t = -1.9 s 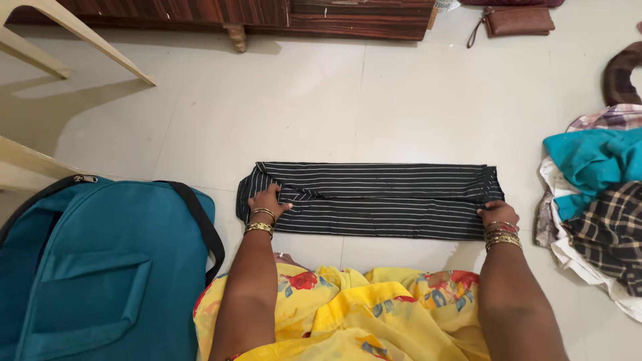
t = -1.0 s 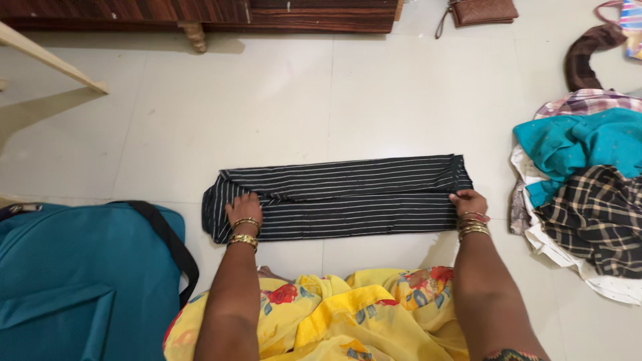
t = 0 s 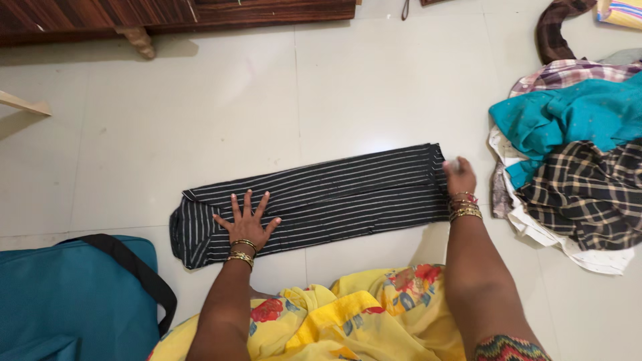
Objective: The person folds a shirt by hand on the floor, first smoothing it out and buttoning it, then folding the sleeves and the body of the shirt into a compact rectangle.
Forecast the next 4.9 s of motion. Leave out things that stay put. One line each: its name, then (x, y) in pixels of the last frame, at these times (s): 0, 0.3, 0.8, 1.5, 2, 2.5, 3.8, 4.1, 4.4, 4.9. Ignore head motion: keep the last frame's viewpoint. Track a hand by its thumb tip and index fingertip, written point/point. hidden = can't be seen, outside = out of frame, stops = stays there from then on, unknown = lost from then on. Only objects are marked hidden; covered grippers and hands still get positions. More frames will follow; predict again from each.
black pinstriped shirt: (313, 206) (310, 205) (309, 207) (282, 214) (284, 214) (280, 213) (292, 185) (309, 173) (337, 156) (341, 182)
left hand: (280, 220)/(267, 194) (281, 220)/(267, 195) (281, 221)/(268, 196) (281, 222)/(267, 196) (280, 222)/(266, 197) (279, 222)/(265, 198) (105, 230)/(140, 215) (116, 220)/(150, 207) (143, 207)/(172, 199) (254, 213)/(253, 212)
right hand: (443, 161)/(458, 155) (410, 181)/(437, 180) (413, 167)/(431, 150) (368, 165)/(372, 157) (356, 156)/(359, 156) (350, 170)/(362, 153) (259, 239)/(256, 231) (324, 171)/(322, 168) (374, 150)/(376, 165) (347, 212)/(371, 195)

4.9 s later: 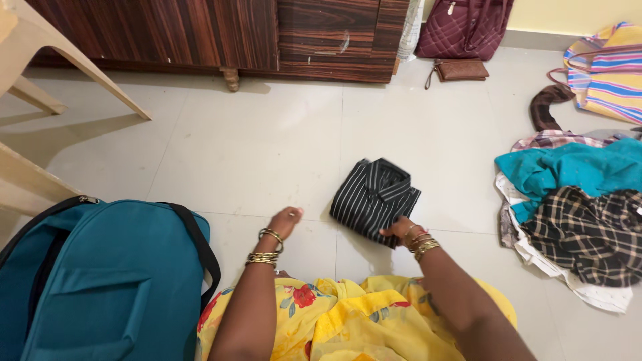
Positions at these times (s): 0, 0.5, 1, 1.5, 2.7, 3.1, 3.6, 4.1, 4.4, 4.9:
black pinstriped shirt: (374, 201) (373, 217) (371, 221) (374, 219) (375, 221) (375, 221) (374, 215) (373, 218) (371, 212) (368, 222)
left hand: (302, 212)/(298, 215) (349, 246)/(336, 237) (348, 242)/(335, 245) (353, 215)/(341, 215) (353, 219)/(339, 217) (348, 217)/(341, 227) (387, 238)/(377, 217) (398, 266)/(396, 239) (385, 242)/(381, 231) (341, 238)/(334, 238)
right hand: (379, 226)/(400, 216) (399, 206)/(403, 208) (398, 207)/(410, 204) (402, 202)/(406, 204) (351, 189)/(344, 190) (347, 189)/(348, 177) (417, 179)/(424, 175) (378, 204)/(403, 190) (422, 187)/(416, 190) (392, 226)/(401, 224)

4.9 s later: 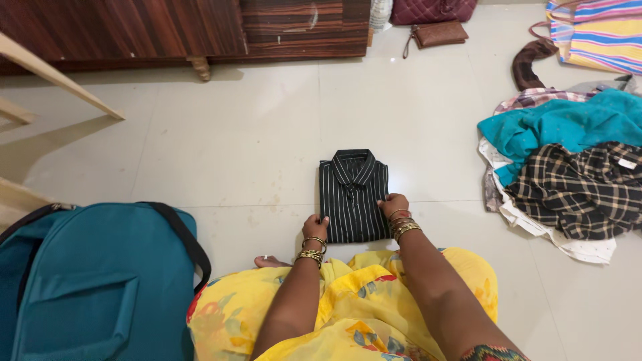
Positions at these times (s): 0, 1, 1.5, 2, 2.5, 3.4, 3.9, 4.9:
left hand: (328, 216)/(322, 217) (346, 232)/(319, 219) (346, 231)/(319, 220) (347, 231)/(319, 219) (341, 217)/(312, 208) (370, 226)/(355, 206) (373, 238)/(368, 213) (368, 240)/(358, 215)
right hand: (377, 200)/(387, 198) (349, 179)/(354, 174) (365, 171)/(366, 168) (353, 191)/(360, 189) (382, 181)/(388, 182) (358, 190)/(364, 184) (348, 184)/(370, 167) (310, 193)/(321, 170)

